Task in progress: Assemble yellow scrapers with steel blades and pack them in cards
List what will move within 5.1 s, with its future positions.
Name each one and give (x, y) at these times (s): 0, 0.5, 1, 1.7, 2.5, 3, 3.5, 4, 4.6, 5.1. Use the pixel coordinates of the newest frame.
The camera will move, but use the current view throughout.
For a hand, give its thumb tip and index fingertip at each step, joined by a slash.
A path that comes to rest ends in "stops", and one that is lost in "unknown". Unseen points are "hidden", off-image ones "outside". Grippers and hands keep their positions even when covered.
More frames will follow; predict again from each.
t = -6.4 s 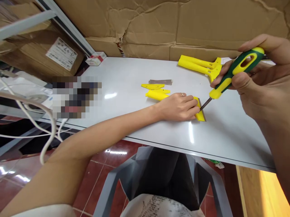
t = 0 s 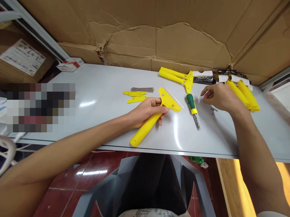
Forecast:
green and yellow screwdriver: (193, 109) (193, 109) (193, 109) (193, 109) (193, 109) (193, 109) (193, 109) (190, 109) (189, 94) (188, 93)
yellow scraper with blade: (157, 115) (157, 119) (156, 119) (155, 120) (154, 119) (153, 119) (151, 102) (150, 97) (156, 117) (155, 118)
small metal screw: (202, 96) (171, 108) (169, 107) (170, 108) (170, 108) (170, 105) (165, 98) (167, 107) (170, 116) (169, 117)
left hand: (173, 111)/(168, 111) (173, 114)/(169, 115) (168, 112)/(164, 114) (169, 112)/(165, 114) (171, 111)/(167, 114) (173, 114)/(168, 113) (167, 103)/(162, 103) (162, 100)/(158, 99) (166, 119)/(159, 124) (167, 119)/(158, 126)
right hand: (207, 99)/(203, 98) (178, 108)/(172, 111) (177, 109)/(170, 112) (173, 110)/(170, 111) (174, 109)/(171, 111) (175, 108)/(170, 107) (187, 93)/(185, 86) (184, 104)/(184, 95) (187, 90)/(194, 74) (185, 92)/(195, 73)

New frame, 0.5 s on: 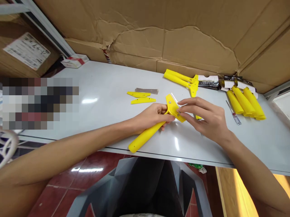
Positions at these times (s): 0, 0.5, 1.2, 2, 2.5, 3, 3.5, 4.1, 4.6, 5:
green and yellow screwdriver: (198, 117) (198, 117) (198, 117) (198, 117) (198, 117) (198, 117) (194, 115) (196, 100) (196, 100) (202, 99)
yellow scraper with blade: (159, 122) (158, 121) (158, 122) (157, 121) (157, 120) (156, 104) (156, 99) (160, 119) stops
small metal screw: (178, 113) (175, 112) (175, 112) (176, 112) (177, 110) (172, 103) (173, 112) (175, 121) (174, 122) (177, 122)
left hand: (178, 119)/(174, 120) (173, 116)/(169, 118) (174, 117)/(170, 118) (177, 116)/(172, 118) (178, 119)/(173, 118) (175, 108)/(169, 107) (169, 104)/(164, 102) (170, 123)/(162, 128) (171, 124)/(162, 130) (172, 124)/(164, 127)
right hand: (184, 113)/(178, 116) (182, 114)/(175, 116) (179, 115)/(176, 116) (180, 113)/(177, 115) (181, 113)/(176, 112) (194, 98)/(193, 91) (188, 109)/(188, 99) (194, 95)/(203, 79) (193, 97)/(204, 78) (197, 99)/(214, 81)

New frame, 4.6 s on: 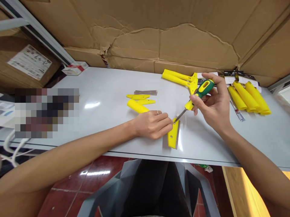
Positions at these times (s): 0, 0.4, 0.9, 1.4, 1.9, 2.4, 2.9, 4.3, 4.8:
green and yellow screwdriver: (195, 98) (201, 97) (198, 97) (200, 96) (208, 90) (204, 89) (204, 90) (207, 93) (207, 91)
yellow scraper with blade: (159, 122) (159, 122) (159, 122) (161, 118) (170, 115) stops
small metal screw: (174, 122) (176, 123) (176, 123) (181, 122) (188, 117) (185, 117) stops
left hand: (171, 124)/(162, 131) (172, 125)/(165, 128) (172, 124)/(165, 127) (176, 124)/(169, 124) (184, 116)/(175, 120) stops
right hand: (191, 96)/(202, 76) (194, 97)/(212, 78) (189, 103)/(207, 79) (216, 93)/(210, 75) (212, 93)/(218, 67) (216, 94)/(221, 63) (211, 89)/(221, 64) (208, 97)/(228, 71) (233, 92)/(226, 67)

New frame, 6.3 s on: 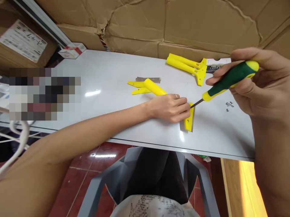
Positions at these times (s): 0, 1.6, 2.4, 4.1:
green and yellow screwdriver: (224, 83) (227, 78) (256, 70) (210, 119)
black and white packaging card: (216, 65) (216, 65) (216, 65) (216, 73)
left hand: (189, 108)/(183, 110) (189, 108)/(181, 109) (187, 104)/(181, 109) (183, 96)/(184, 96)
right hand: (232, 90)/(234, 53) (227, 84)/(236, 54) (223, 63)/(231, 43) (214, 81)/(214, 66)

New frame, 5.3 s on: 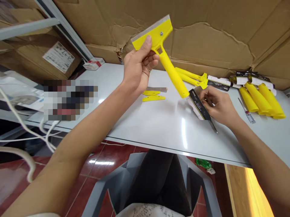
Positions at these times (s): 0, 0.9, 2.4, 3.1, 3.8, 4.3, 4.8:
yellow scraper with blade: (162, 54) (176, 65) (201, 109) (199, 97) outside (285, 95) (275, 104)
black and white packaging card: (198, 104) hidden (199, 100) (190, 83) outside (280, 77) (270, 81)
left hand: (141, 38)/(158, 46) (164, 49)/(168, 57) (193, 91)/(187, 97) (184, 84)/(182, 76) (181, 93)/(182, 92) (182, 97)/(183, 96) (182, 97)/(183, 97)

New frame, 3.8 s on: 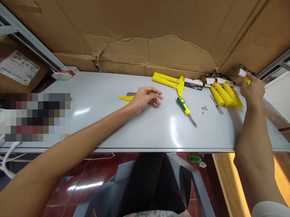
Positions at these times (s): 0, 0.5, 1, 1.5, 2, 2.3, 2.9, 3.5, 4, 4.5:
yellow scraper with blade: (247, 80) (242, 89) (238, 97) stops
black and white packaging card: (242, 71) (237, 76) (232, 79) (232, 82) stops
yellow scraper handle: (169, 83) (169, 83) (169, 83) (169, 83) (170, 86) (164, 78) (159, 105) (160, 114) stops
steel blade: (131, 94) (131, 94) (131, 94) (131, 94) (131, 94) (131, 94) (131, 94) (140, 94) (139, 91) (162, 105)
left hand: (160, 96)/(161, 95) (162, 99)/(163, 99) (161, 100)/(163, 99) (140, 87)/(143, 86) (167, 87)/(171, 84) (161, 78)/(163, 76) (160, 107)/(163, 101) (142, 92)/(140, 90) (143, 91)/(137, 91) (164, 109)/(161, 108)

